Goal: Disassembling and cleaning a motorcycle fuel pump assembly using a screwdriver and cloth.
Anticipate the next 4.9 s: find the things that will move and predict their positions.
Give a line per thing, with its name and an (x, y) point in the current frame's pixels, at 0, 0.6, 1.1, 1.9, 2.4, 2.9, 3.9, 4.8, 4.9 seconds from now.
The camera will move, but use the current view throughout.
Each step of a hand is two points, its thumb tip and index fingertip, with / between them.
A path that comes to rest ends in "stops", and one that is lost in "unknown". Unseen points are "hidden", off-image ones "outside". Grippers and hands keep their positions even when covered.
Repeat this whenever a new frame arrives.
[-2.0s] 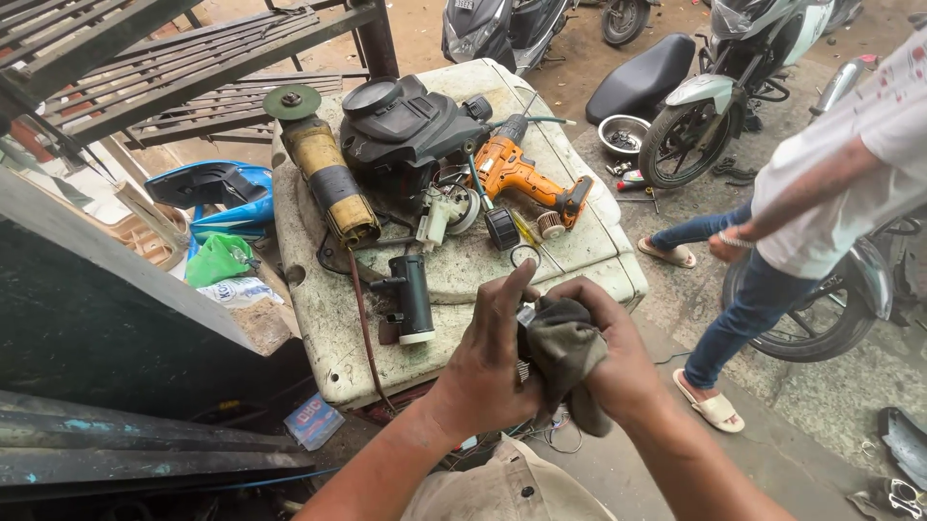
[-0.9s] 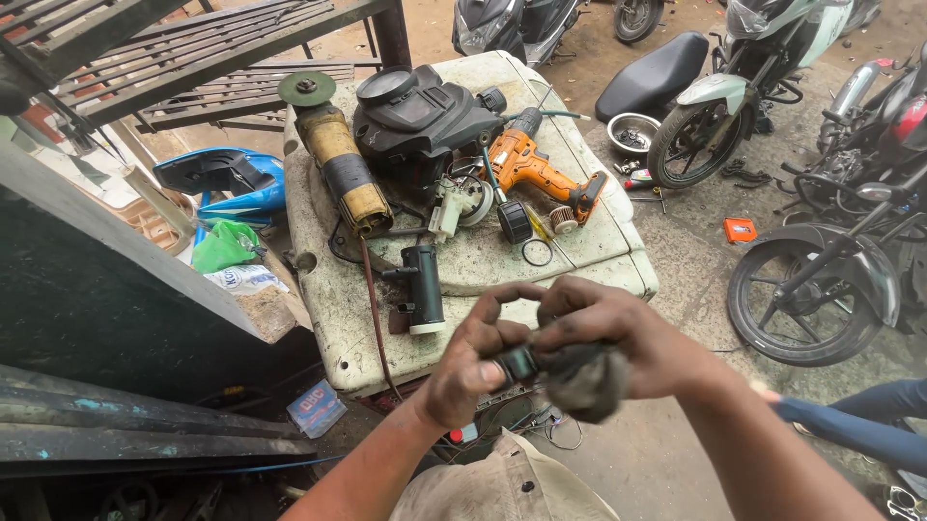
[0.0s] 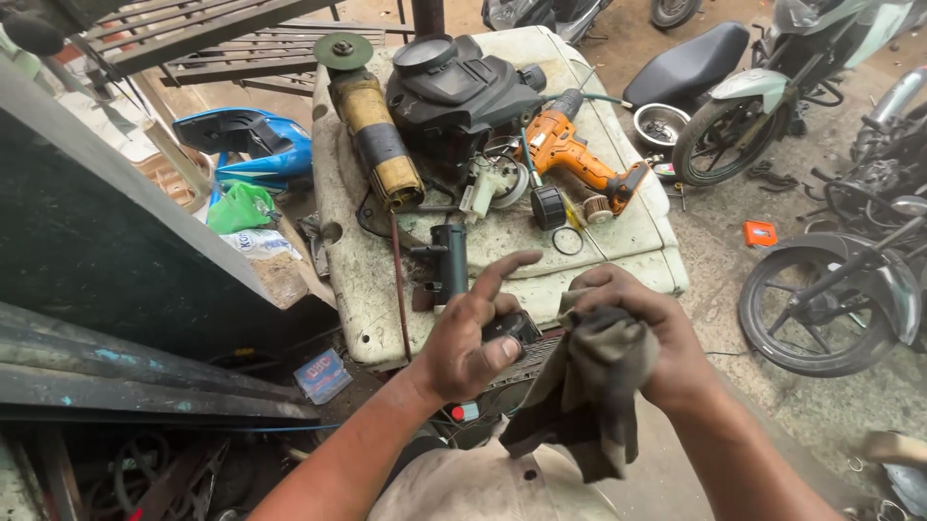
dirty olive cloth rag: (591, 388) (583, 391) (627, 318) (543, 327) (574, 314) (579, 351) (578, 357) (639, 348) (649, 341)
black plastic pump cap with clip tabs: (511, 333) (525, 358) (541, 357) hidden hidden (520, 294) (524, 291) (525, 299) (535, 302)
left hand: (519, 350)/(533, 252) (542, 378)/(557, 269) (544, 376)/(553, 255) (518, 335)/(523, 290) (546, 323)/(542, 303) (516, 254)/(520, 267) (510, 254)/(506, 256) (538, 268)/(524, 268) (544, 268)/(530, 268)
right hand: (582, 351)/(578, 315) (560, 376)/(569, 345) (630, 279)/(647, 259) (526, 328)/(556, 268) (566, 288)/(579, 258) (567, 334)/(566, 294) (568, 333)/(575, 291) (637, 314)/(653, 268) (629, 322)/(637, 277)

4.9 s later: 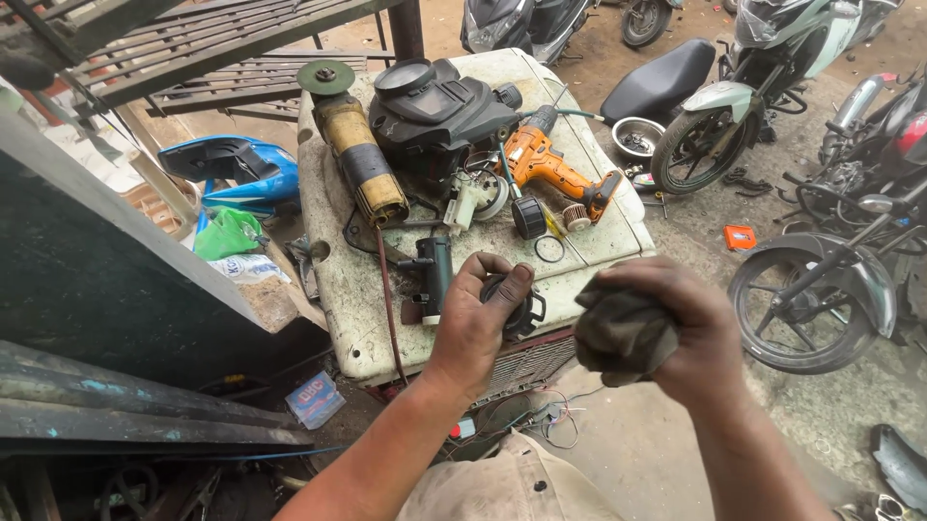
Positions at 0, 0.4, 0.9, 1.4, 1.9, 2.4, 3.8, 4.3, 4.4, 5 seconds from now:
dirty olive cloth rag: (626, 336) (564, 355) (596, 338) (557, 348) (545, 342) (578, 329) (544, 340) (535, 339) (508, 326) (447, 322)
black plastic pump cap with clip tabs: (517, 305) (512, 302) (523, 299) (508, 291) (493, 292) (484, 287) (483, 300) (472, 285) (456, 283) (392, 265)
left hand: (524, 272)/(511, 273) (517, 269)/(502, 268) (521, 260)/(508, 263) (484, 244)/(498, 252) (517, 275)/(493, 263) (470, 256)/(466, 253) (475, 267)/(468, 256) (465, 250)/(451, 243) (450, 247)/(435, 238) (391, 230)/(381, 223)
right hand: (607, 319)/(612, 275) (553, 350)/(552, 304) (571, 328)/(576, 288) (545, 327)/(545, 286) (530, 339)/(528, 303) (549, 333)/(562, 292) (526, 324)/(524, 288) (528, 307)/(528, 271) (501, 306)/(500, 272) (443, 308)/(439, 277)

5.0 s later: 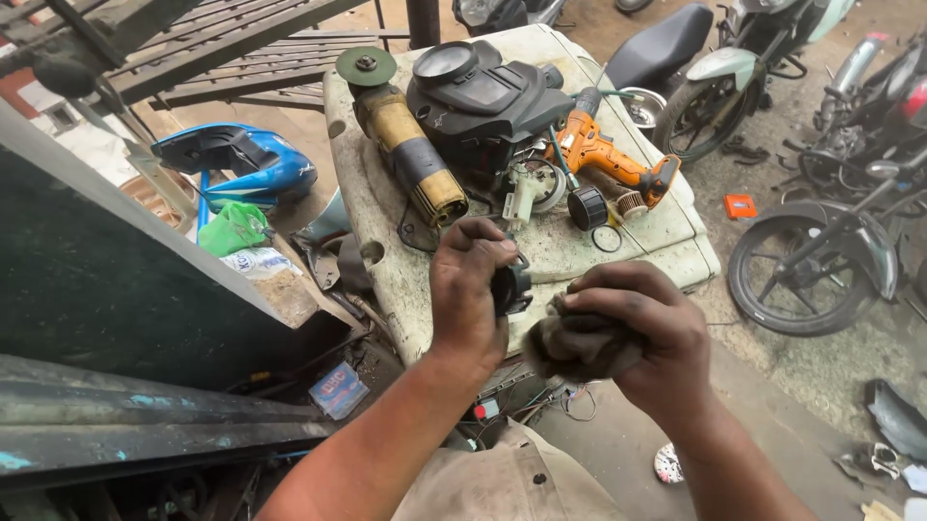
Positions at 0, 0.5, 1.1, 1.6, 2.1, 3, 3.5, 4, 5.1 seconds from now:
dirty olive cloth rag: (582, 346) (534, 364) (563, 373) (559, 368) (554, 368) (544, 405) (559, 328) (552, 330) (549, 355)
black plastic pump cap with clip tabs: (510, 287) (502, 303) (530, 326) (521, 319) (495, 292) (533, 299) (507, 287) (500, 293) (517, 289)
left hand: (507, 250)/(493, 243) (496, 256)/(481, 244) (531, 290)/(518, 277) (521, 280)/(505, 269) (531, 273)/(514, 263) (549, 289)/(522, 279) (520, 284)/(506, 275) (514, 288)/(503, 278) (516, 290)/(512, 269)
right hand: (570, 330)/(572, 300) (536, 344)/(534, 310) (561, 365)/(554, 326) (538, 358)/(552, 321) (547, 351)/(553, 310) (541, 302)/(547, 298) (538, 297)/(557, 278) (533, 303)/(553, 281) (530, 345)/(536, 310)

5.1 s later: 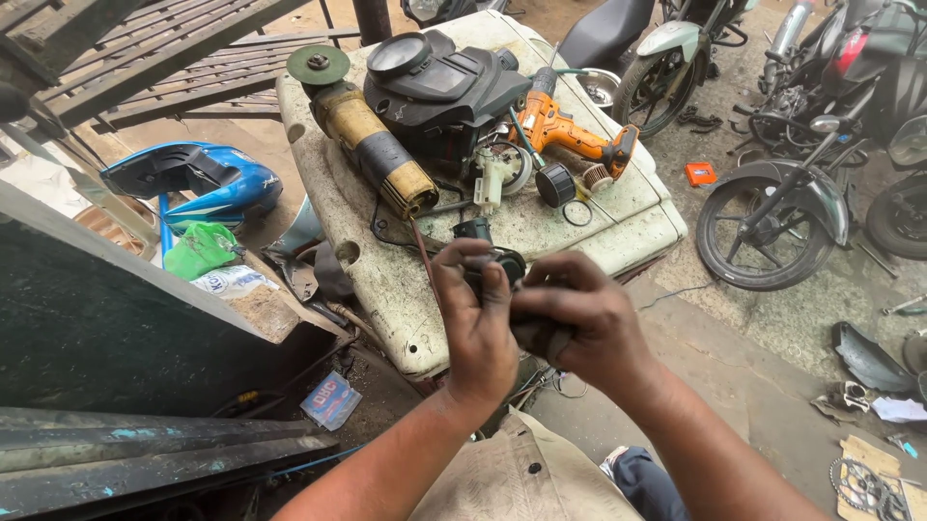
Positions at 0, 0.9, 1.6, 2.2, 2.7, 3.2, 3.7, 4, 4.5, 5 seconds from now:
dirty olive cloth rag: (537, 333) (574, 351) (534, 358) (523, 353) (518, 319) (531, 306) (517, 313) (553, 360) (522, 312) (552, 315)
black plastic pump cap with clip tabs: (500, 272) (541, 284) (492, 298) (490, 275) (488, 268) (475, 259) (483, 270) (473, 265) (487, 270) (478, 267)
left hand: (499, 272)/(493, 252) (521, 241)/(528, 253) (469, 248)/(476, 272) (470, 237)/(477, 253) (440, 217)/(466, 243) (425, 211)/(445, 223) (475, 218)/(471, 233) (450, 212)/(453, 227) (476, 216)/(469, 228) (460, 208)/(467, 227)
right hand: (518, 326)/(521, 290) (561, 333)/(570, 293) (525, 352)/(519, 307) (521, 323)/(514, 300) (502, 307)/(508, 277) (517, 306)/(514, 266) (506, 308)/(497, 284) (532, 313)/(523, 292) (514, 310)/(504, 273) (548, 283)/(542, 251)

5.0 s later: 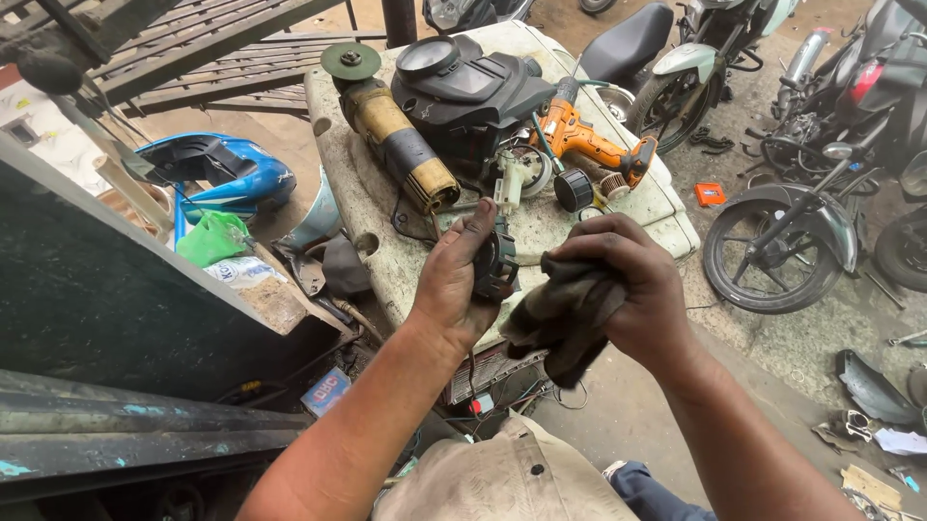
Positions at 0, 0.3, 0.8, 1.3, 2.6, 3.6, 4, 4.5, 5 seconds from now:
dirty olive cloth rag: (565, 314) (549, 321) (548, 325) (540, 322) (521, 318) (540, 332) (528, 344) (563, 308) (506, 342)
black plastic pump cap with clip tabs: (494, 263) (503, 266) (468, 266) (471, 272) (477, 283) (500, 292) (500, 293) (501, 307) (485, 277)
left hand: (480, 205)/(485, 224) (493, 215)/(483, 227) (455, 220)/(442, 227) (468, 226)/(449, 224) (472, 236)/(462, 228) (489, 242)/(483, 257) (495, 257)/(484, 269) (497, 257)/(489, 266) (466, 228)/(477, 248)
right hand: (562, 283)/(559, 250) (539, 298)/(535, 263) (546, 282)/(553, 246) (522, 298)/(510, 260) (526, 309)/(495, 269) (537, 308)/(540, 264) (516, 341)/(509, 304) (568, 272)/(562, 244) (509, 326)/(487, 293)

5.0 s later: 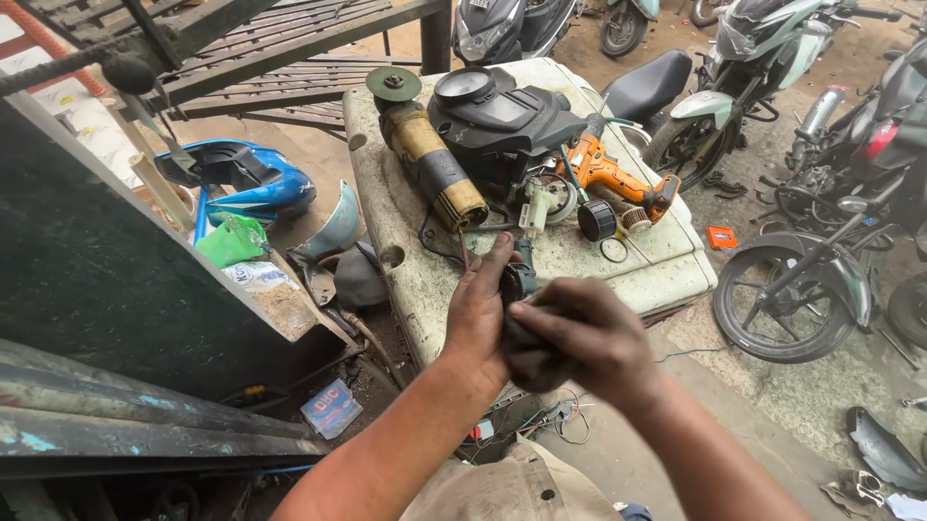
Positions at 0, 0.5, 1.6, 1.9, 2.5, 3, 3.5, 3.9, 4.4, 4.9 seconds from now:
dirty olive cloth rag: (536, 352) (555, 337) (547, 349) (555, 364) (534, 383) (538, 351) (538, 336) (543, 363) (560, 359) (566, 370)
black plastic pump cap with clip tabs: (516, 288) (510, 287) (509, 302) (502, 295) (501, 306) (506, 278) (489, 281) (488, 280) (492, 267) (517, 306)
left hand: (502, 239)/(510, 259) (476, 239)/(506, 261) (496, 269)/(487, 259) (494, 260)/(485, 250) (491, 264)/(482, 257) (494, 242)/(473, 235) (477, 244)/(461, 231) (472, 241)/(458, 231) (473, 224)/(480, 217) (524, 264)/(505, 256)
right hand: (537, 337)/(522, 302) (550, 326)/(539, 294) (543, 366)/(541, 330) (546, 350)/(554, 315) (525, 358)/(533, 309) (542, 333)/(532, 296) (521, 331)/(520, 289) (538, 341)/(534, 308) (544, 343)/(557, 302) (551, 326)/(559, 294)

